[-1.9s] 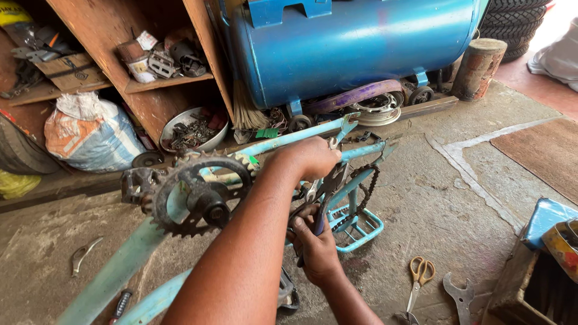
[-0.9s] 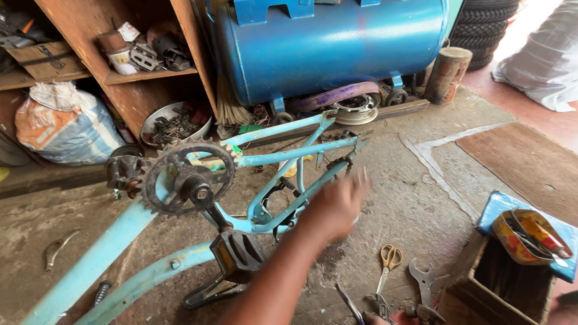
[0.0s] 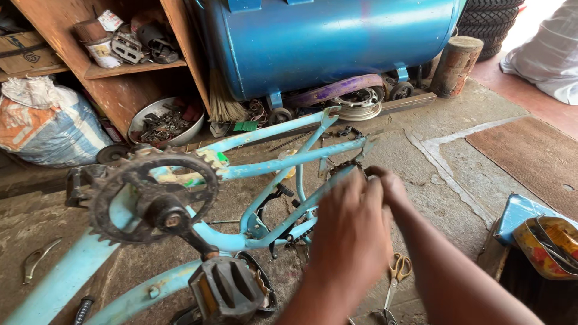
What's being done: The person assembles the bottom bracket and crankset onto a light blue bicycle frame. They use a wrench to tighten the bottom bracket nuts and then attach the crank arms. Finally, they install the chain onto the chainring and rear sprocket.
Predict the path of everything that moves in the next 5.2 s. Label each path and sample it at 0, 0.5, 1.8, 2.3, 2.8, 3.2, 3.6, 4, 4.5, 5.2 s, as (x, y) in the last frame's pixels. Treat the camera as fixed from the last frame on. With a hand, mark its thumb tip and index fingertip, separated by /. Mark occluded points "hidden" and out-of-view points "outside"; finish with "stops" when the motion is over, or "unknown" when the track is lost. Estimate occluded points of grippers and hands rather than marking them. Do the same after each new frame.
light blue bicycle frame: (203, 221) (213, 225) outside outside outside outside outside outside outside outside
rusty bicycle chain: (345, 168) (369, 201) (112, 221) (44, 261) (60, 251) (63, 237) (179, 208) (211, 190) (76, 253) (58, 235)
left hand: (380, 213)/(365, 185) (327, 158)/(322, 153) outside outside outside outside outside outside unknown
right hand: (359, 183)/(360, 177) (355, 192)/(364, 175) (340, 159)/(341, 133) (298, 94)/(290, 92) (279, 157)/(272, 153) (271, 137)/(263, 137) (299, 165)/(288, 162) (346, 152)/(342, 150) (346, 150)/(331, 147) (333, 142)/(320, 150)

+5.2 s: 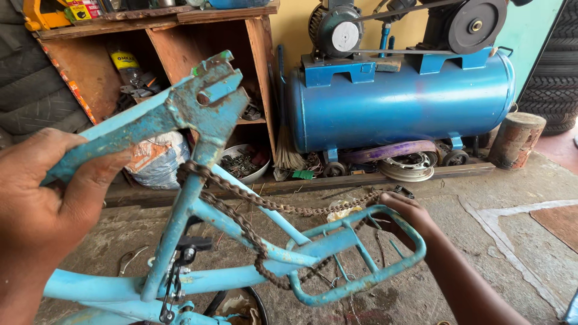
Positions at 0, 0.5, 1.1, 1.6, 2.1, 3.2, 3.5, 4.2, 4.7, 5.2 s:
light blue bicycle frame: (154, 257) (170, 251) (195, 227) (233, 225) (299, 230) (300, 248) stops
rusty bicycle chain: (271, 215) (295, 206) (375, 198) (483, 205) (520, 217) (459, 222) (342, 217) (348, 182) (359, 194) (374, 189)
left hand: (121, 155)/(103, 156) (192, 130)/(160, 125) (242, 121)/(216, 120) (357, 153)/(337, 148) (411, 188)/(400, 186) (316, 306)/(314, 316) (227, 209)/(220, 195) (276, 187)/(271, 183) (277, 205)/(269, 202) (284, 201)/(274, 186)
right hand: (384, 196)/(372, 202) (387, 223)/(348, 229) (452, 193)/(446, 200) outside/(567, 153) (573, 142)/(568, 137) (401, 143)/(399, 111) (391, 130)/(396, 111) (406, 137)/(411, 124) (411, 156)/(412, 152) (442, 168)/(447, 164)

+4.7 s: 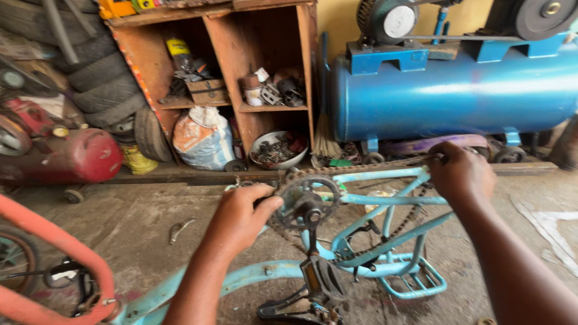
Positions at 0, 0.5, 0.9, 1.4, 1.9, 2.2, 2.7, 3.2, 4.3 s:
light blue bicycle frame: (309, 244) (309, 244) (309, 244) (309, 244) (309, 244) (309, 244) (296, 241) (325, 230) (410, 210)
rusty bicycle chain: (357, 199) (377, 193) (396, 194) (414, 197) (374, 221) stops
left hand: (279, 201)/(272, 197) (287, 198)/(279, 182) (292, 191)/(285, 176) (286, 190)/(280, 184) (253, 219)/(248, 213) (180, 236)/(168, 227) (41, 267)/(24, 277) (70, 238)/(58, 236) (208, 202)/(218, 211)
right hand: (432, 158)/(434, 154) (469, 174)/(476, 169) (491, 190)/(483, 183) (494, 198)/(485, 190) (397, 214)/(400, 218) (321, 268)/(333, 242) (299, 239)/(318, 236) (336, 224)/(351, 226) (393, 299)/(391, 276)

